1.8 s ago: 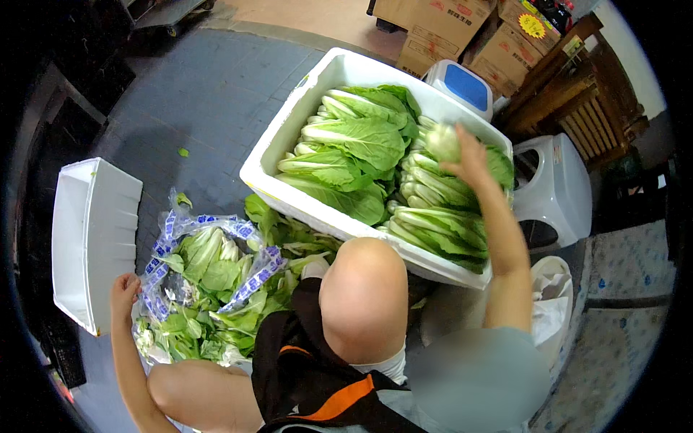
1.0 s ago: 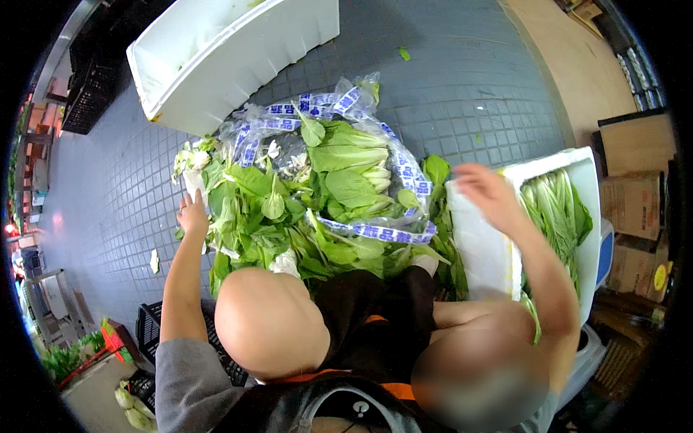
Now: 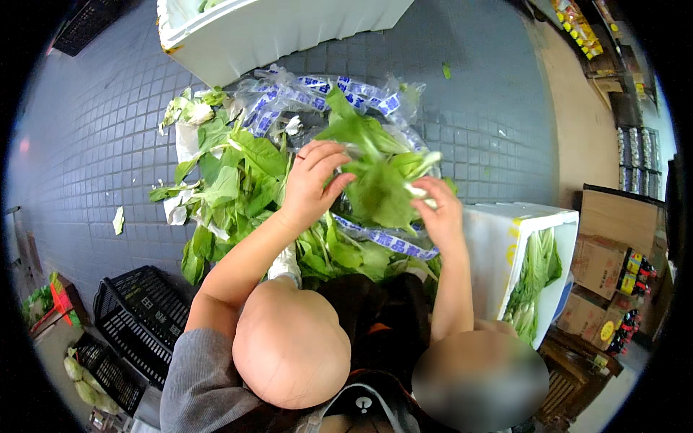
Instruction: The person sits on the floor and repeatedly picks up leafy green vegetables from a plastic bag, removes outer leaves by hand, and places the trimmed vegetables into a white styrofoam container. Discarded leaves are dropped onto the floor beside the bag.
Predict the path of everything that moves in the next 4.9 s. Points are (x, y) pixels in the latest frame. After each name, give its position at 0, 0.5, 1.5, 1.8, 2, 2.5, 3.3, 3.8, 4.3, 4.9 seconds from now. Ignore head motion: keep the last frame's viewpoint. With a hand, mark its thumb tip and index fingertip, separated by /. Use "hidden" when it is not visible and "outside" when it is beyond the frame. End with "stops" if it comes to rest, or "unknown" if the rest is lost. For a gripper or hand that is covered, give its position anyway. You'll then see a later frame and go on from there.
bunch of bok choy: (381, 191) (347, 187) (321, 195) (316, 208) (302, 215) (269, 167) (287, 171) (288, 199) (289, 186) (308, 185)
left hand: (350, 178)/(347, 160) (344, 194)/(335, 147) (327, 182)/(317, 155) (321, 208)/(318, 185) (302, 212)/(300, 189) (266, 169)/(254, 150) (289, 164)/(266, 138) (308, 196)/(284, 140) (282, 153)/(267, 114) (307, 163)/(302, 133)
right hand: (418, 200)/(421, 179) (373, 186)/(376, 158) (335, 200)/(334, 170) (336, 178)/(335, 165) (354, 175)/(354, 167) (358, 168)/(378, 152) (399, 178)/(394, 146) (320, 183)/(321, 145) (340, 190)/(343, 172) (340, 216)/(351, 186)

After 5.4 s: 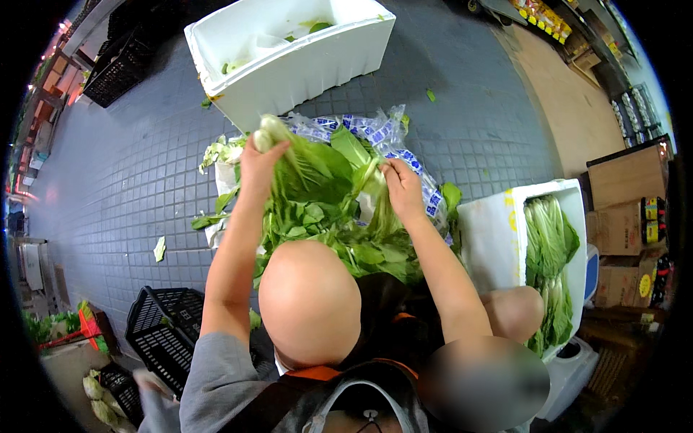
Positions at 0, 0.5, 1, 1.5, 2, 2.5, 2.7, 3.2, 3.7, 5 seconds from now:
bunch of bok choy: (303, 165) (288, 165) (339, 199) (315, 150) (345, 162) (516, 187) (583, 226) (557, 241) (547, 235) (547, 235)
bunch of bok choy: hidden hidden hidden hidden hidden hidden hidden hidden (374, 154) (331, 191)
left hand: (291, 145)/(276, 134) (283, 143)/(271, 132) (341, 195)/(340, 167) (319, 133)/(309, 113) (346, 132)/(339, 110) (529, 117)/(511, 110) (624, 176)/(600, 164) (547, 139)/(535, 156) (379, 175)/(370, 172) (326, 207)/(320, 190)
right hand: (383, 167)/(384, 168) (392, 193)/(391, 191) (365, 173)/(367, 177) (339, 151)/(345, 142) (358, 148)/(392, 102) (462, 191)/(495, 115) (571, 223)/(577, 177) (516, 237)/(544, 220) (481, 189)/(480, 180) (418, 167)/(418, 162)

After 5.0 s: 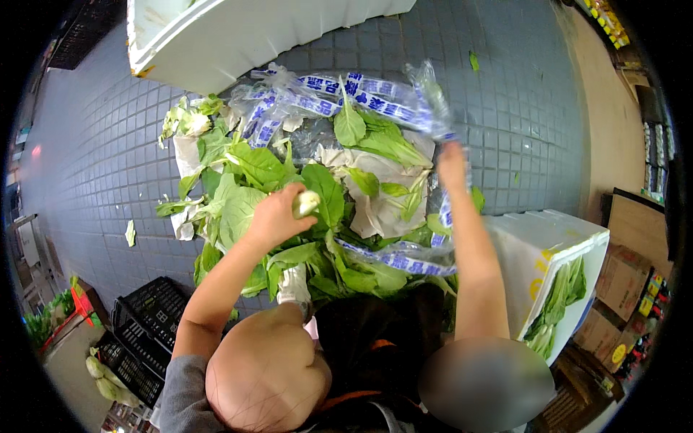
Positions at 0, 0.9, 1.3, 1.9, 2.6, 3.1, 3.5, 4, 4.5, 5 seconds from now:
bunch of bok choy: (316, 197) (361, 207) (309, 301) (394, 353) (578, 407) (601, 293) (583, 292) (581, 295) (579, 298) (578, 301)
clear plastic bag with blue-printed tape: (357, 162) (386, 174) (386, 174) (386, 174) (386, 174) (386, 174) (386, 174) (368, 173) (377, 153) (377, 153)
pile of loose green leaves: (287, 244) (287, 244) (287, 244) (287, 244) (287, 244) (287, 244) (287, 244) (260, 228) (281, 223) (364, 223)
left hand: (308, 216)/(302, 189) (394, 221)/(403, 185) (302, 246)/(339, 190) (442, 294)/(476, 215) (620, 359)/(636, 324) (597, 300)/(596, 247) (328, 218)/(317, 181) (231, 176)/(228, 152) (253, 221)/(231, 208) (346, 214)/(335, 162)
right hand: (438, 156)/(440, 148) (440, 197)/(443, 177) (410, 234)/(431, 196) (432, 269)/(437, 228) (525, 375)/(614, 299) (584, 295)/(603, 283) (570, 252)/(587, 241) (376, 266)/(382, 256) (372, 283)/(410, 253) (402, 256)/(407, 216)

